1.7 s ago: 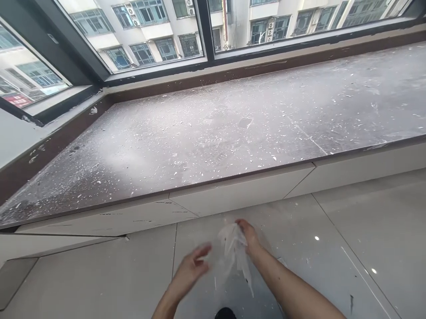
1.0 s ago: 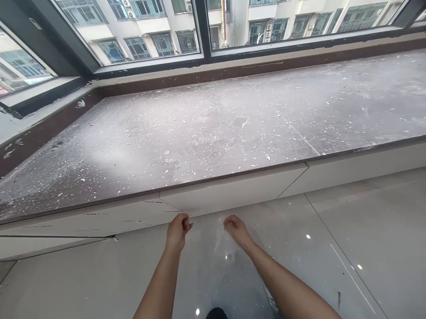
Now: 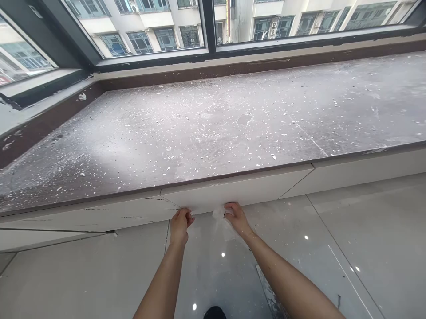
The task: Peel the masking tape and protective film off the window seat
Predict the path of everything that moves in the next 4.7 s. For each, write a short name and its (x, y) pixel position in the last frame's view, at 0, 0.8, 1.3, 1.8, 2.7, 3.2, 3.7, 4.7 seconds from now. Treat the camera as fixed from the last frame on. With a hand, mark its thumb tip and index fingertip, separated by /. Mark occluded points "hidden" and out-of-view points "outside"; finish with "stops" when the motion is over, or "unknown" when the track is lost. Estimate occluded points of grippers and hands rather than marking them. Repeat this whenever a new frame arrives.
clear crumpled plastic film: (221, 222) (207, 241) (203, 244) (227, 269) (236, 249) (199, 216) (193, 221) (147, 258)
left hand: (189, 211)/(189, 212) (198, 234)/(199, 239) (197, 235)/(197, 242) (200, 217)/(197, 216) (227, 242)/(231, 239) (173, 244)/(178, 237) (173, 249)/(175, 247) (145, 256)/(146, 248)
right hand: (228, 214)/(225, 209) (199, 220)/(197, 223) (203, 230)/(202, 233) (216, 241)/(213, 244) (239, 255)/(235, 248) (199, 213)/(200, 210) (192, 216)/(192, 214) (150, 213)/(146, 217)

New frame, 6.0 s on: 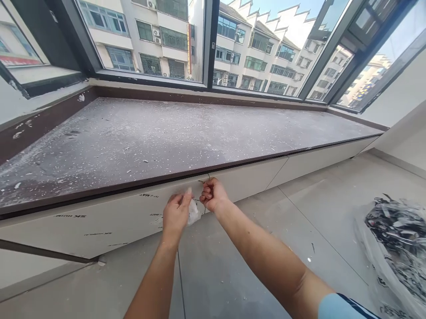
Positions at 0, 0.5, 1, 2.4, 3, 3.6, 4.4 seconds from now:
clear crumpled plastic film: (192, 212) (200, 199) (199, 189) hidden hidden hidden hidden
left hand: (194, 190)/(195, 193) (200, 186)/(200, 189) (198, 188)/(198, 188) (203, 190)/(200, 193) (199, 198)/(195, 206) (197, 201)/(191, 208) (201, 201)/(191, 205)
right hand: (207, 184)/(207, 184) (206, 181)/(208, 180) (208, 181)/(208, 181) (203, 193)/(206, 195) (205, 192)/(202, 196) (200, 206)/(195, 212) (198, 209)/(199, 211)

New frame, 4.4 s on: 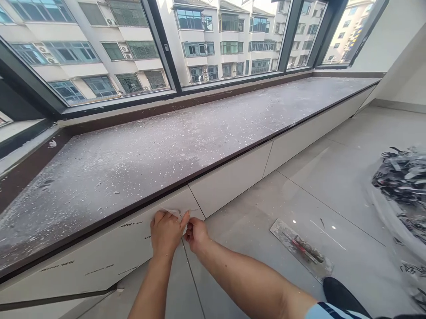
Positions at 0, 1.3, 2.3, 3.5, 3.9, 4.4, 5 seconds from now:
protective film with black printed lettering: (106, 253) (119, 249) (116, 247) (117, 249) (120, 246) stops
left hand: (186, 215)/(179, 220) (190, 216)/(187, 226) (187, 218)/(186, 226) (187, 219)/(187, 228) (187, 222)/(186, 232) (185, 225)/(184, 233) (185, 225)/(184, 235)
right hand: (189, 221)/(189, 224) (191, 219)/(187, 224) (194, 218)/(194, 219) (199, 215)/(199, 216) (196, 225)/(198, 225) (203, 220)/(198, 224) (197, 227)/(197, 228)

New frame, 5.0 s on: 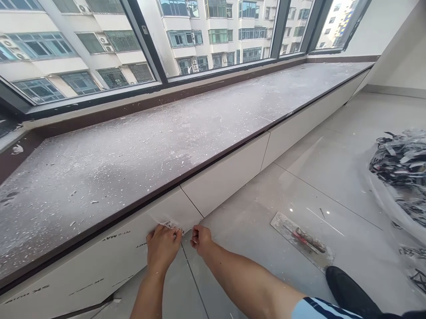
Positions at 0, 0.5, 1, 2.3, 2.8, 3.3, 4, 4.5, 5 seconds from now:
clear crumpled plastic film: hidden hidden hidden hidden (170, 271) (168, 285) (165, 306) outside outside
protective film with black printed lettering: (103, 260) (104, 261) (98, 265) (102, 263) (99, 267) (83, 278) (86, 283) (80, 288) (78, 290)
left hand: (180, 230)/(179, 240) (179, 230)/(179, 238) (179, 232)/(177, 243) (173, 238)/(168, 251) (164, 243)/(165, 246) unknown
right hand: (194, 228)/(194, 230) (198, 227)/(194, 232) (198, 223)/(198, 224) (181, 260)/(183, 256) (178, 247)/(173, 240) (180, 234)/(180, 236) (175, 223)/(172, 216) (166, 223)/(170, 216) (155, 229)/(156, 233)

